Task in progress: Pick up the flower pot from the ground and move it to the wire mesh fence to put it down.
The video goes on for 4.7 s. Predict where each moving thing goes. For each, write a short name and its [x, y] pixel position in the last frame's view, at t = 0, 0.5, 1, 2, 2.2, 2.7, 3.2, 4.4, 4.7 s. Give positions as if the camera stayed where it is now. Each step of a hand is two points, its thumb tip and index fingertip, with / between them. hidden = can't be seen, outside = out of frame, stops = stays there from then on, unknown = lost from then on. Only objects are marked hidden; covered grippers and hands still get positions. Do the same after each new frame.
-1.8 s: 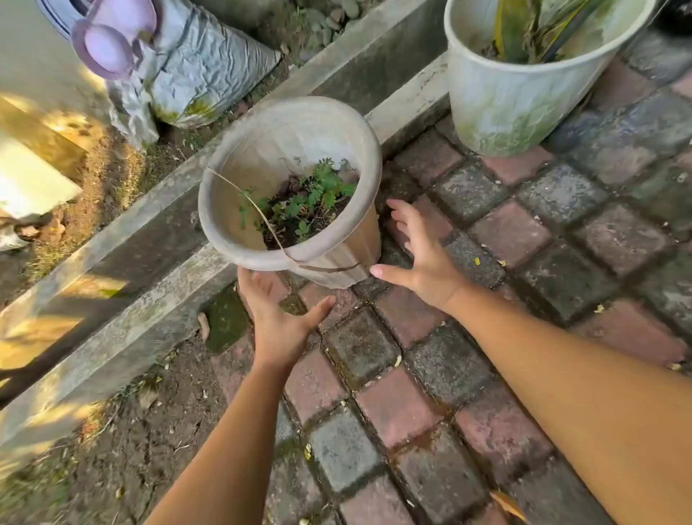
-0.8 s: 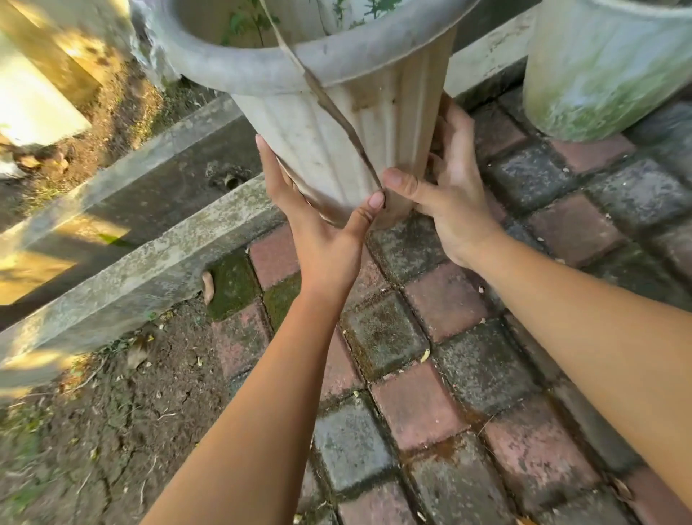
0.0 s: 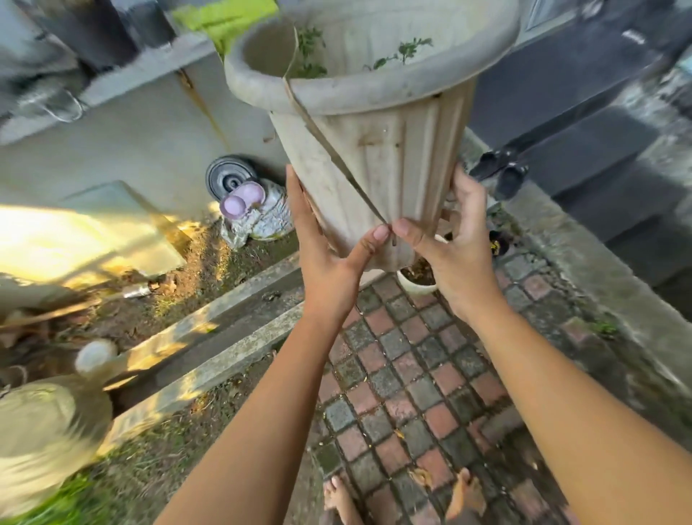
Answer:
beige ribbed flower pot with small seedlings: [373, 124] outside hidden hidden hidden hidden hidden hidden hidden
left hand: [384, 226]/[295, 171] [638, 229]/outside unknown
right hand: [393, 222]/[439, 170] [689, 212]/outside unknown

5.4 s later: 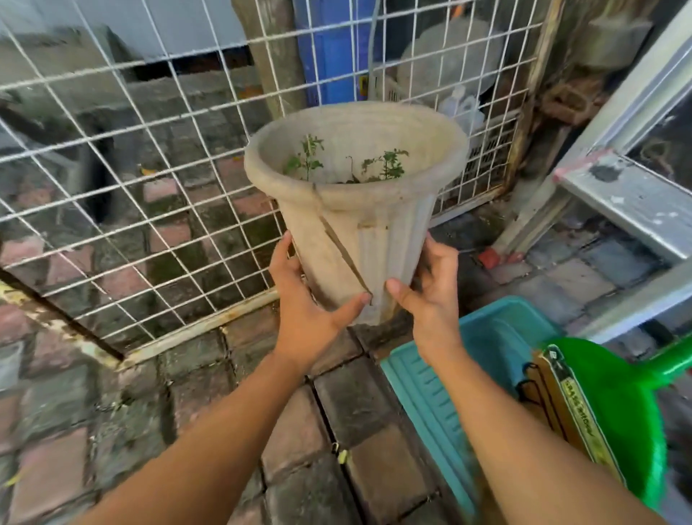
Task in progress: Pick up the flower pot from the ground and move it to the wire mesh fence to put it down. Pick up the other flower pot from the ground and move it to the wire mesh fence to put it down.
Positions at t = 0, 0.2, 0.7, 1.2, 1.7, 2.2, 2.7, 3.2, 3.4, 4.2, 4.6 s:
beige ribbed flower pot with small seedlings: [358, 208] [356, 225] [367, 239] [375, 238] [377, 237] [385, 233] [390, 230] [387, 214] [370, 248] [370, 248] hidden
left hand: [369, 299]/[297, 233] [365, 309]/[299, 254] [369, 319]/[326, 263] [338, 305]/[315, 270] [349, 248]/[300, 208] [365, 247]/[326, 211] [374, 247]/[327, 218] [360, 256]/[303, 204] outside unknown
right hand: [386, 288]/[416, 244] [383, 302]/[413, 260] [390, 316]/[414, 281] [424, 293]/[430, 265] [429, 237]/[462, 194] [445, 233]/[461, 187] [453, 229]/[461, 182] [463, 226]/[472, 181] [467, 24]/outside unknown

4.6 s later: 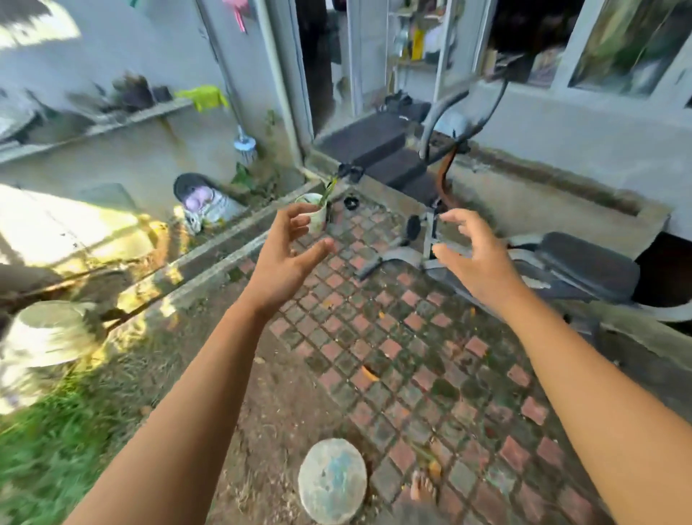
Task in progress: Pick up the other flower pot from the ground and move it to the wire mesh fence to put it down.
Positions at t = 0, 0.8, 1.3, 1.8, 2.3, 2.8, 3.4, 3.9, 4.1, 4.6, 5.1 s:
white mossy flower pot with snake plant: [313, 212] [313, 212] [313, 212] [313, 212] [312, 210] [311, 210] [305, 173] [291, 68] [282, 38] [279, 8] [315, 16]
left hand: [329, 243]/[316, 213] [300, 130]/[284, 104] [307, 153]/[295, 135] [311, 210]/[300, 202] [311, 219]/[300, 211] [311, 218]/[298, 211] [304, 179]/[291, 171] [290, 74]/[270, 64] [283, 47]/[260, 32] [273, 23]/outside [302, 26]/outside
right hand: [435, 246]/[439, 220] [332, 118]/[334, 101] [327, 146]/[333, 134] [322, 207]/[328, 203] [319, 216]/[326, 213] [316, 214]/[324, 209] [311, 175]/[322, 167] [297, 66]/[314, 58] [289, 33]/[308, 22] [270, 5]/outside [307, 32]/[340, 17]

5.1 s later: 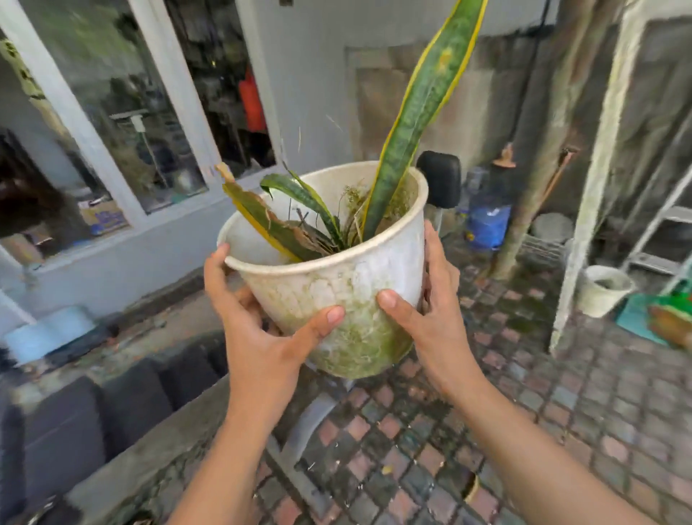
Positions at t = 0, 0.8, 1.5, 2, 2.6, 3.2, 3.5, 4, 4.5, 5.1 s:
white mossy flower pot with snake plant: [330, 268] [676, 164] outside outside outside outside outside [659, 276] [616, 305] [609, 320]
left hand: [340, 306]/[230, 240] [656, 201]/[591, 152] outside outside outside outside outside [661, 288]/[638, 280] [623, 315]/[611, 309] [619, 331]/[601, 328]
right hand: [375, 298]/[419, 218] outside outside outside outside outside outside [667, 281]/[650, 264] [619, 311]/[607, 296] [617, 327]/[600, 314]

